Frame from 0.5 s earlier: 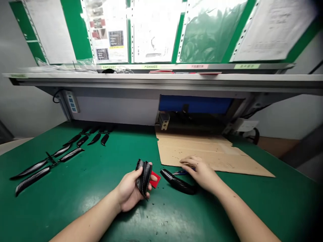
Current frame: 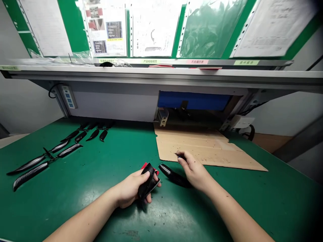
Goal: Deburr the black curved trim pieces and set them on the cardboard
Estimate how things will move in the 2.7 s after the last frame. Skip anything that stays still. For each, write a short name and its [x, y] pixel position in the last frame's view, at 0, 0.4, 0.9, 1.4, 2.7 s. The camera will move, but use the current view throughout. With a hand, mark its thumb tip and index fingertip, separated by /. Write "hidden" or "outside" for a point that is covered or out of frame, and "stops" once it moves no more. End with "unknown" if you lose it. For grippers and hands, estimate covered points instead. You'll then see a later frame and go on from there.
first bunch of black curved trim pieces: [148, 182] [148, 191] [147, 194] [147, 194] [149, 185]
blue deburring knife: [182, 158] [179, 169] [179, 172] [176, 178] [178, 175]
left hand: [149, 171]/[155, 178] [156, 180]/[155, 192] [157, 184]/[159, 196] [154, 185]/[153, 197] [152, 174]/[154, 183]
right hand: [178, 158]/[174, 156] [161, 190]/[163, 178] [155, 187]/[163, 181] [150, 192]/[162, 191] [152, 186]/[161, 185]

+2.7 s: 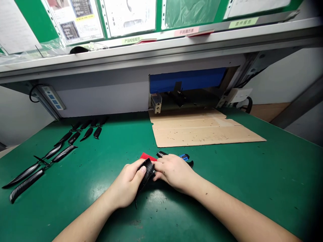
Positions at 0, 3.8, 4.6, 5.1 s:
second bunch of black curved trim pieces: [171, 157] [183, 168] [167, 160] [153, 147]
blue deburring knife: [176, 161] outside [202, 143] [190, 151]
left hand: [147, 165]/[151, 173] [181, 172]/[185, 156] [166, 163]/[171, 155] [152, 143]/[156, 139]
right hand: [151, 175]/[160, 173] outside/[320, 204] [190, 136]/[190, 140] [177, 148]/[177, 146]

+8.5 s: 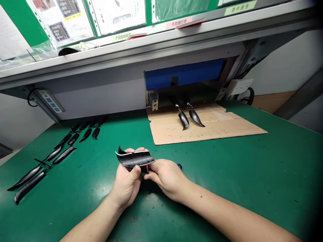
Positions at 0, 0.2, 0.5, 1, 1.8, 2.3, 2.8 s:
blue deburring knife: [169, 168] [170, 165] [170, 167] [168, 168] [166, 169] [169, 176] [167, 176]
left hand: [138, 164]/[133, 152] [138, 163]/[134, 151] [136, 165]/[134, 151] [136, 166]/[133, 152] [137, 167]/[132, 153] [138, 169]/[131, 154] [144, 169]/[138, 152]
right hand: [143, 170]/[152, 174] [149, 165]/[158, 168] [151, 170]/[150, 166] [150, 176]/[152, 181] [149, 171]/[156, 169] [153, 170]/[154, 174] [149, 174]/[150, 170]

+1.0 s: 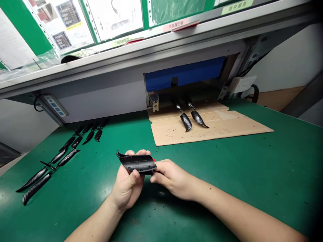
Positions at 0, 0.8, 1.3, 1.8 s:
blue deburring knife: [168, 169] [165, 169] [168, 176] [166, 176]
left hand: [135, 167]/[133, 153] [136, 168]/[131, 154] [137, 169]/[131, 155] [144, 170]/[138, 153]
right hand: [149, 177]/[152, 182] [149, 172]/[155, 170] [152, 171]/[154, 175] [149, 174]/[150, 171]

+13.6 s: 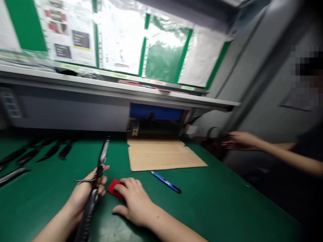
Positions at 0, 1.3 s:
red rectangular pad: [116, 188] [113, 197]
bunch of black trim pieces on sprues: [96, 185] [92, 210]
left hand: [98, 172]/[106, 169] [110, 188]/[111, 192]
right hand: [112, 213]/[115, 191] [120, 198]/[110, 186]

